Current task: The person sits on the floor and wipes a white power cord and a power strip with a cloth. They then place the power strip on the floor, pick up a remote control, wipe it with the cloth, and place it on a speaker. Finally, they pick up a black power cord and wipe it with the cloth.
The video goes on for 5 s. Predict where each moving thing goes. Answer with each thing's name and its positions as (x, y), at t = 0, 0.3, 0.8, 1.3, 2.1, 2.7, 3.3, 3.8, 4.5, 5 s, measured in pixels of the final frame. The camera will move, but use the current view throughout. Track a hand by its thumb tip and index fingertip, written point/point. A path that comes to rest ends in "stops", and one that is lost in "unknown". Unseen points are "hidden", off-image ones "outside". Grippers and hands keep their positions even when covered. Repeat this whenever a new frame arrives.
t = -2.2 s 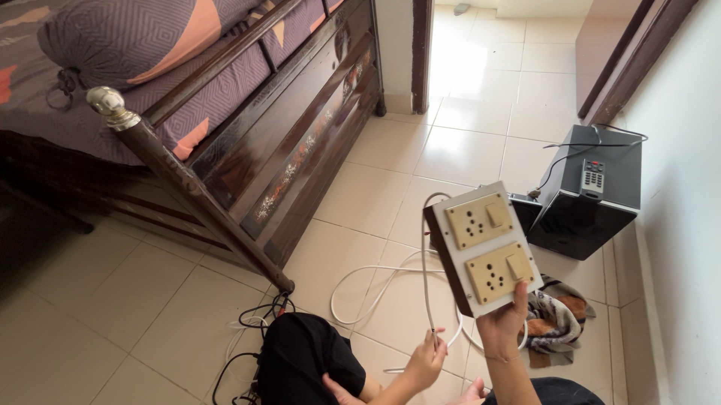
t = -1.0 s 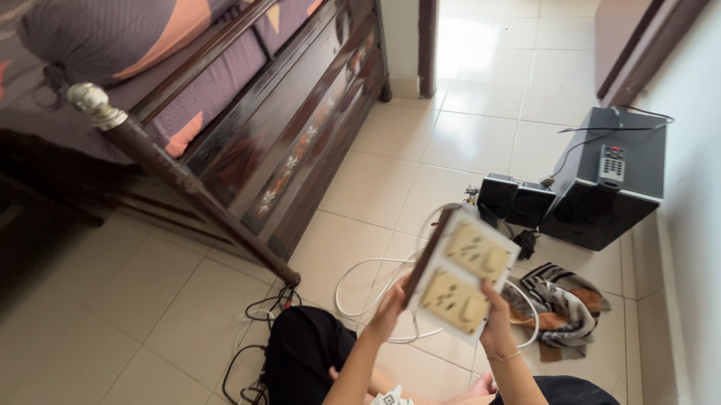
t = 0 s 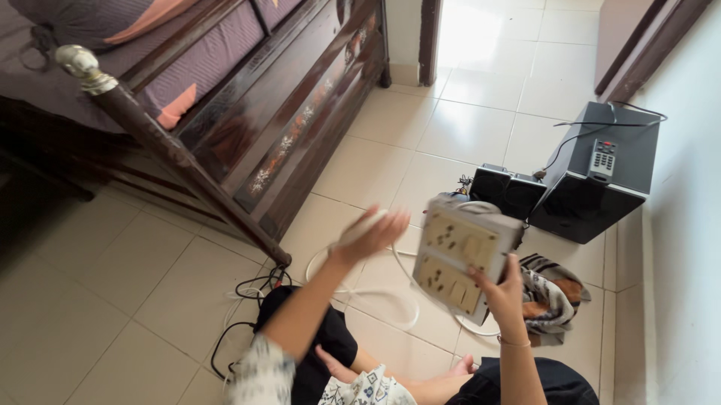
white power strip with cord: (464, 256) (437, 307) (439, 304) (444, 303) (468, 288) (532, 256) (482, 278) (525, 271) (457, 300) (493, 267)
left hand: (375, 206)/(404, 212) (436, 202)/(438, 198) (385, 180)/(393, 193) (417, 205)/(411, 208) (431, 209)/(428, 211) (436, 342)/(437, 332) (463, 194)/(469, 190) (417, 288)/(418, 286) (464, 272)/(448, 235) (424, 269)/(427, 288)
right hand: (470, 271)/(488, 258) (461, 300)/(451, 282) (463, 301)/(456, 282) (470, 302)/(461, 283) (481, 299)/(493, 280) (551, 289)/(548, 267) (503, 285)/(512, 267) (554, 298)/(533, 273) (483, 301)/(485, 276) (526, 291)/(508, 271)

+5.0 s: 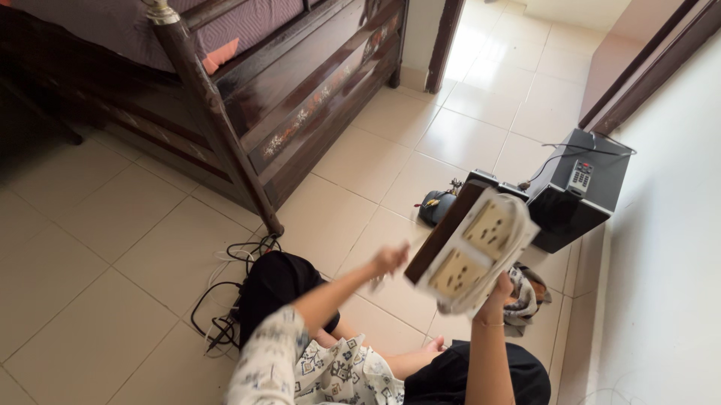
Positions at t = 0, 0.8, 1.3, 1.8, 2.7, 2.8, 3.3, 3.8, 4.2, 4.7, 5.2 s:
white power strip with cord: (473, 245) (400, 249) (389, 214) (393, 179) (397, 174) (398, 175) (399, 177) (399, 176) (394, 184) stops
bundled black power cord: (491, 239) (491, 239) (491, 239) (491, 239) (491, 239) (491, 239) (491, 239) (481, 225) stops
left hand: (410, 241)/(410, 260) (381, 263)/(370, 231) (383, 228)/(373, 211) (387, 194)/(380, 179) (397, 194)/(374, 177) (403, 202)/(377, 180) (400, 206)/(374, 188) (400, 208)/(375, 185) (381, 232)/(361, 201) (307, 258)/(300, 239) (265, 330)/(270, 316)
right hand: (500, 265)/(486, 248) (418, 252)/(413, 249) (405, 218)/(401, 220) (398, 196)/(410, 193) (444, 212)/(460, 212) (453, 215)/(473, 218) (450, 212)/(467, 204) (488, 215)/(499, 223) (498, 227)/(513, 224) (482, 275)/(490, 270) (486, 289)/(492, 284)

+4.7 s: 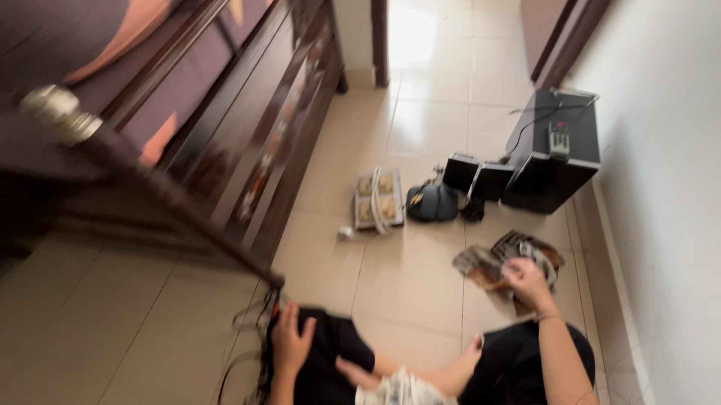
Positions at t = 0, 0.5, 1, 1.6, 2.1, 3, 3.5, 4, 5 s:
remote control: (559, 138) (559, 138) (559, 138) (559, 138) (559, 138) (521, 140) (389, 283) (428, 263) (440, 273)
clear plastic sleeve: hidden hidden hidden hidden (402, 260) (375, 294) (360, 288) (382, 275) (376, 258)
left hand: (310, 319)/(294, 301) outside/(292, 400) outside (316, 368)/(311, 364) (360, 238)/(366, 237) (352, 274)/(341, 271) (344, 267)/(328, 265) (418, 306)/(403, 282) (406, 278)/(402, 277)
right hand: (499, 267)/(504, 259) (520, 291)/(523, 283) (507, 343)/(506, 337) (433, 320)/(429, 310) (432, 287)/(433, 284) (515, 148)/(538, 139) (398, 288)/(393, 286) (434, 267)/(430, 267) (451, 271)/(451, 268)

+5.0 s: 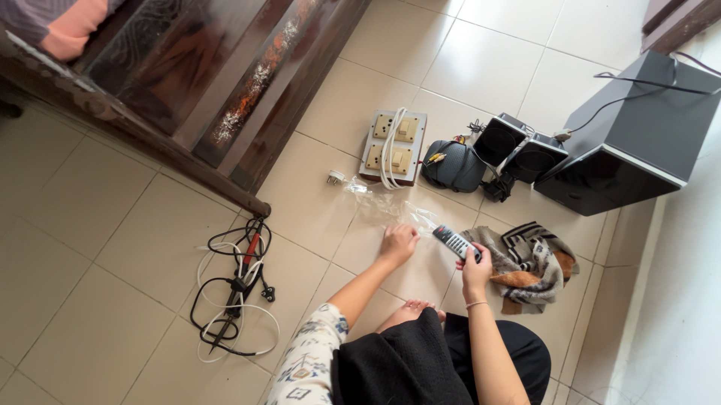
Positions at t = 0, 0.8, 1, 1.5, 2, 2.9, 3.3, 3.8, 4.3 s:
remote control: (456, 243) (483, 245) (498, 242) (466, 250) (445, 251) (436, 255) (432, 267) (421, 283) (438, 281)
clear plastic sleeve: (392, 206) (418, 202) (418, 201) (398, 199) (396, 203) (402, 210) (408, 237) (408, 263) (457, 262)
left hand: (417, 237)/(414, 234) (415, 220)/(416, 220) (419, 221)/(416, 220) (423, 245)/(415, 246) (436, 267)/(432, 270) (433, 268)/(450, 256) (437, 289)/(456, 279) (447, 293)/(454, 281) (447, 245)/(453, 246)
right hand: (470, 246)/(471, 242) (512, 249)/(516, 244) (526, 251)/(530, 247) (485, 250)/(486, 246) (472, 258)/(464, 247) (458, 272)/(458, 258) (456, 282)/(459, 272) (446, 291)/(449, 277) (458, 273)/(457, 261)

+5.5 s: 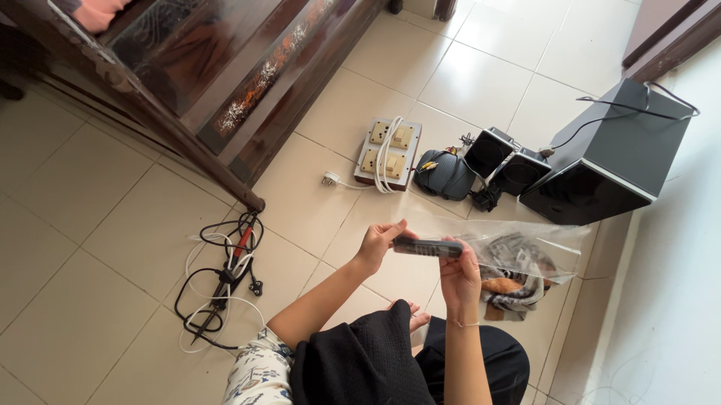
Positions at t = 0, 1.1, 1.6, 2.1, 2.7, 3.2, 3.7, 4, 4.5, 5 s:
remote control: (428, 247) (403, 220) (433, 258) (433, 272) (424, 279) (428, 275) (418, 288) (408, 284) (420, 282) (419, 295)
clear plastic sleeve: (490, 245) (467, 216) (496, 248) (487, 257) (468, 257) (448, 266) (463, 273) (456, 271) (455, 260) (434, 276)
left hand: (405, 223)/(415, 236) (378, 209)/(381, 213) (418, 255)/(423, 240) (415, 269)/(419, 253) (435, 273)/(428, 277) (442, 265)/(440, 267) (432, 290)/(429, 279) (422, 283)/(419, 276) (431, 277)/(427, 274) (422, 272)/(426, 263)
right hand: (470, 251)/(458, 239) (533, 274)/(516, 266) (450, 251)/(445, 238) (462, 252)/(453, 243) (452, 252)/(448, 241) (452, 259)/(455, 247) (510, 250)/(506, 243) (515, 251)/(511, 239) (463, 255)/(461, 243) (440, 271)/(435, 264)

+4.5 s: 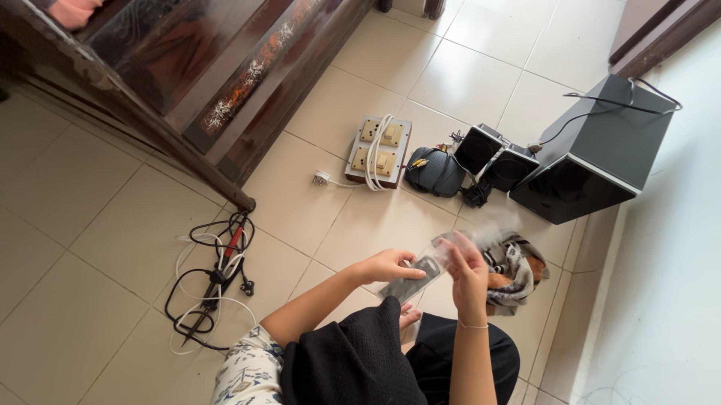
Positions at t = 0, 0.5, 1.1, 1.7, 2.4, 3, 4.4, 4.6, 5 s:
remote control: (411, 279) (409, 292) (370, 302) (391, 300) (417, 298) (406, 306) (406, 301) (410, 301) (409, 313)
clear plastic sleeve: (445, 256) (425, 273) (381, 292) (397, 295) (417, 298) (406, 307) (409, 301) (411, 301) (409, 313)
left hand: (421, 274)/(418, 271) (413, 269)/(416, 260) (375, 277)/(388, 273) (345, 319)/(359, 315) (421, 281)/(426, 270) (408, 271)/(415, 268) (405, 314)/(414, 302) (408, 309)/(420, 293) (408, 289)/(416, 304)
right hand: (453, 252)/(451, 239) (430, 268)/(426, 261) (387, 299)/(385, 281) (379, 342)/(374, 336) (442, 277)/(433, 263) (430, 280)/(422, 268) (434, 284)/(434, 284) (435, 284)/(439, 281) (426, 294)/(422, 284)

